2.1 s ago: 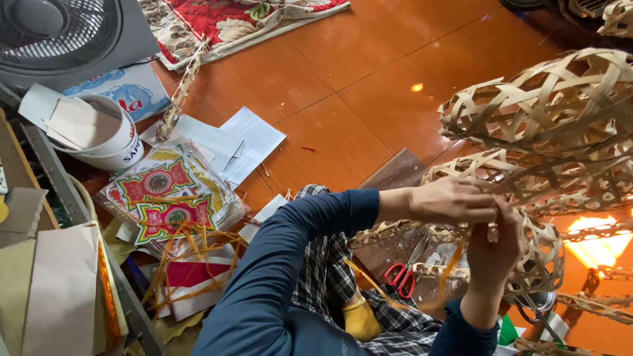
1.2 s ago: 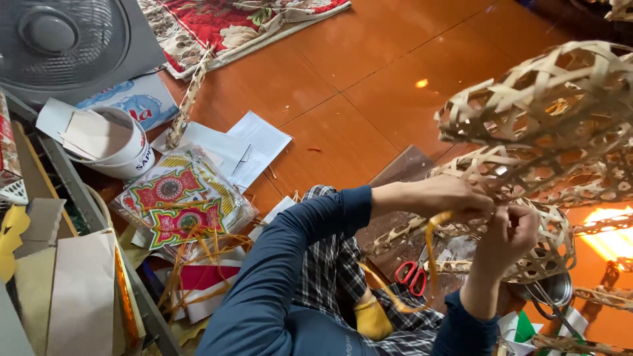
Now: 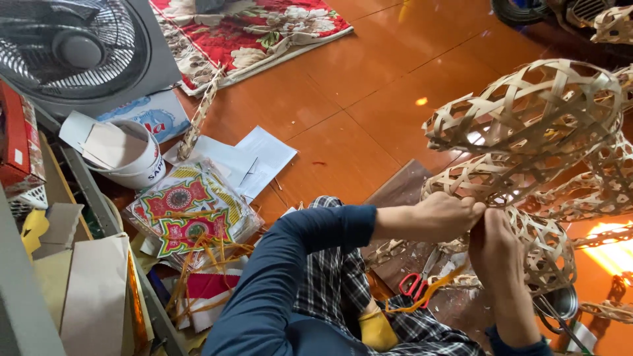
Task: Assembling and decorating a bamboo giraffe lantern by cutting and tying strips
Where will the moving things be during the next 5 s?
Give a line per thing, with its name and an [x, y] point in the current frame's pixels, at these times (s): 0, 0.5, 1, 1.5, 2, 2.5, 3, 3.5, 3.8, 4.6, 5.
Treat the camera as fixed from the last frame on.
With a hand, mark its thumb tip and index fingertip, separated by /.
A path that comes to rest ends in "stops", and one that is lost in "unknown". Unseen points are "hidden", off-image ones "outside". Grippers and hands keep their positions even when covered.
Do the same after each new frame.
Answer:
woven bamboo giraffe frame: [529, 183] [533, 179] [527, 181] [525, 179] [518, 180] [508, 186] [480, 175] [424, 192] stops
red-handled scissors: [417, 283] [417, 283] [417, 283] [417, 283] [417, 283] [417, 283] [417, 283] [417, 283] [417, 283] [428, 279] [402, 268]
orange tying strip: [435, 285] [511, 272] [496, 281] [497, 301] [504, 306] [437, 305] [418, 259] [373, 264] [390, 275] [332, 232] [341, 229]
left hand: [471, 219]/[468, 213] [465, 219]/[474, 215] [471, 215]/[479, 208] [469, 216]/[486, 199] [461, 215]/[469, 208] [387, 247]/[386, 238] [385, 252]/[396, 237] [401, 248]/[395, 251] [353, 202]/[377, 217] [338, 215]/[352, 219] [347, 215]/[358, 215]
right hand: [474, 219]/[481, 224] [503, 235]/[500, 216] [470, 215]/[477, 216] [473, 217]/[468, 217] [485, 208]/[495, 204] [424, 237]/[455, 223] [388, 247]/[410, 228] [346, 257]/[355, 239] [356, 264]/[370, 248] [399, 285]/[398, 288] [391, 262]/[400, 264]

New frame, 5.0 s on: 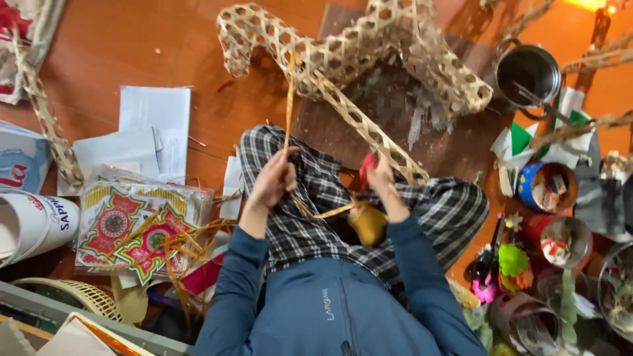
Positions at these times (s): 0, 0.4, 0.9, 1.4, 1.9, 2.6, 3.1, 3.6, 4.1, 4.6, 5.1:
woven bamboo leg tube: [44, 119] [44, 119] [44, 119] [44, 119] [44, 119] [44, 119] [55, 142] [64, 164] [50, 153] [50, 155] [254, 56]
red-handled scissors: [368, 168] [321, 142] [303, 124] [306, 148] [378, 161] [378, 180] stops
orange tying strip: [289, 173] [322, 163] [342, 162] [334, 167] [42, 209] hidden hidden hidden hidden hidden hidden
left hand: [284, 156]/[296, 146] [323, 173]/[332, 155] [353, 189]/[359, 190] [323, 180]/[329, 169] [37, 235]/[27, 227] [212, 193]/[197, 175] [186, 203]/[180, 202] [119, 203]/[98, 206] [111, 219]/[80, 212] [102, 195]/[96, 201] [294, 218]/[287, 203]
right hand: [359, 156]/[369, 150] [326, 159]/[330, 137] [297, 130]/[314, 119] [305, 145]/[314, 145] [381, 155]/[383, 142] [343, 174]/[340, 167] [354, 186]/[346, 178] [304, 233]/[299, 229] [280, 226]/[273, 224] [262, 223]/[254, 221] [283, 195]/[284, 173]

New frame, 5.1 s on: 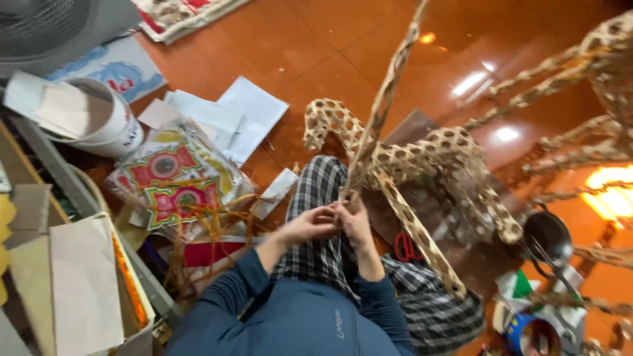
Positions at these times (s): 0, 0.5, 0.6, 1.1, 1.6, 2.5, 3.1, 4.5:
woven bamboo giraffe frame: [410, 160] [410, 160] [410, 160] [421, 172] [429, 166] [513, 156] [497, 153] [496, 161]
woven bamboo leg tube: [383, 104] [286, 188] [282, 197] [201, 192] [211, 177] [349, 198] [353, 210] [389, 196]
left hand: [334, 226]/[335, 212] [242, 118]/[249, 111] [233, 119]/[238, 110] [91, 161]/[89, 116] [219, 153]/[236, 165] [406, 182]/[422, 168] [415, 186]/[410, 171] [435, 140]/[436, 133]
right hand: [337, 204]/[345, 190] [327, 282]/[333, 257] [323, 290]/[331, 254] [380, 193]/[402, 184] [392, 185]/[421, 157] [495, 209]/[495, 190] [446, 208]/[467, 186] [449, 215]/[471, 192]

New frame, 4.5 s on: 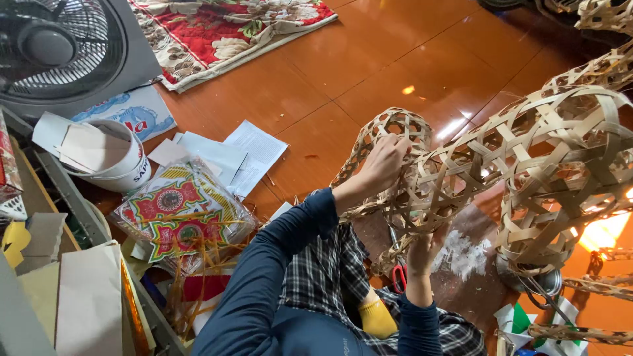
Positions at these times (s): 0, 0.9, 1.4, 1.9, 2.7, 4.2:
woven bamboo giraffe frame: [460, 173] [463, 165] [458, 169] [437, 187] [491, 193] [497, 201]
woven bamboo leg tube: [361, 208] [362, 206] [356, 207] [312, 223] [374, 211] [382, 215]
left hand: [406, 158]/[407, 152] [401, 163]/[425, 152] [394, 173]/[406, 145] [341, 234]/[347, 219] [399, 211]/[392, 215] [406, 213]/[414, 213]
right hand: [425, 228]/[444, 205] [426, 225]/[445, 203] [427, 224]/[448, 203] [431, 249]/[436, 229] [509, 231]/[523, 210] [390, 260]/[397, 252]

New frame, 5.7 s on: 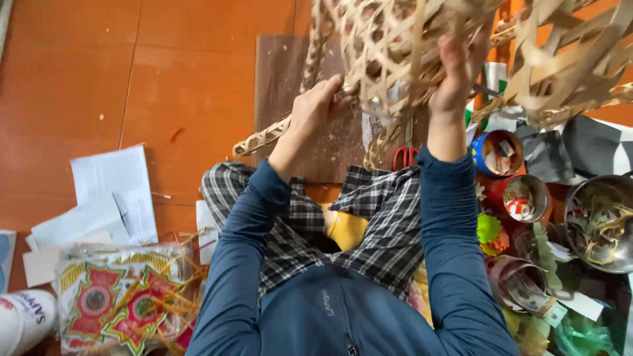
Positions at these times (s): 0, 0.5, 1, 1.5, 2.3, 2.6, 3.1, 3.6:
woven bamboo giraffe frame: [415, 49] [404, 72] [368, 71] [367, 4] outside outside [354, 2] [348, 18]
woven bamboo leg tube: [292, 124] [324, 130] [299, 127] [291, 125] [290, 128] [290, 127] [286, 122] [293, 124]
left hand: [348, 97]/[341, 80] [339, 89]/[348, 91] [318, 67]/[317, 98] [301, 69]/[305, 97] [324, 90]/[323, 81] [325, 90]/[320, 91] [323, 90]/[314, 95] [323, 90]/[319, 95]
right hand: [450, 44]/outside [433, 63]/[454, 13] unknown

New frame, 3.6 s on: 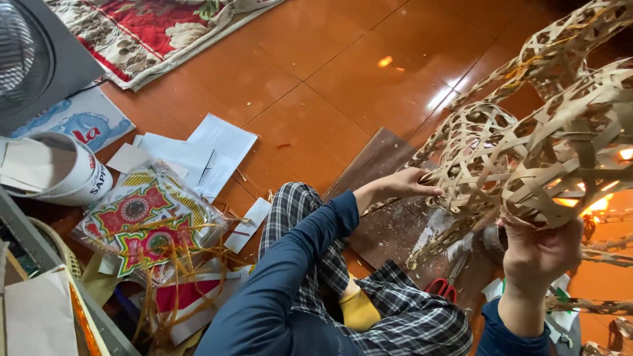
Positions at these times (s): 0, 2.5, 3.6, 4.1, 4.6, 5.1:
woven bamboo giraffe frame: [504, 163] [359, 169] [403, 205] [373, 160] stops
woven bamboo leg tube: [396, 198] [369, 207] [374, 182] stops
orange tying strip: hidden hidden hidden [224, 236] [343, 225] [423, 279]
right hand: [512, 206]/[540, 202] [368, 217]/[385, 197] [399, 255]/[400, 244] [385, 232]/[382, 225] [359, 248]/[343, 246] [503, 290]/[491, 285]

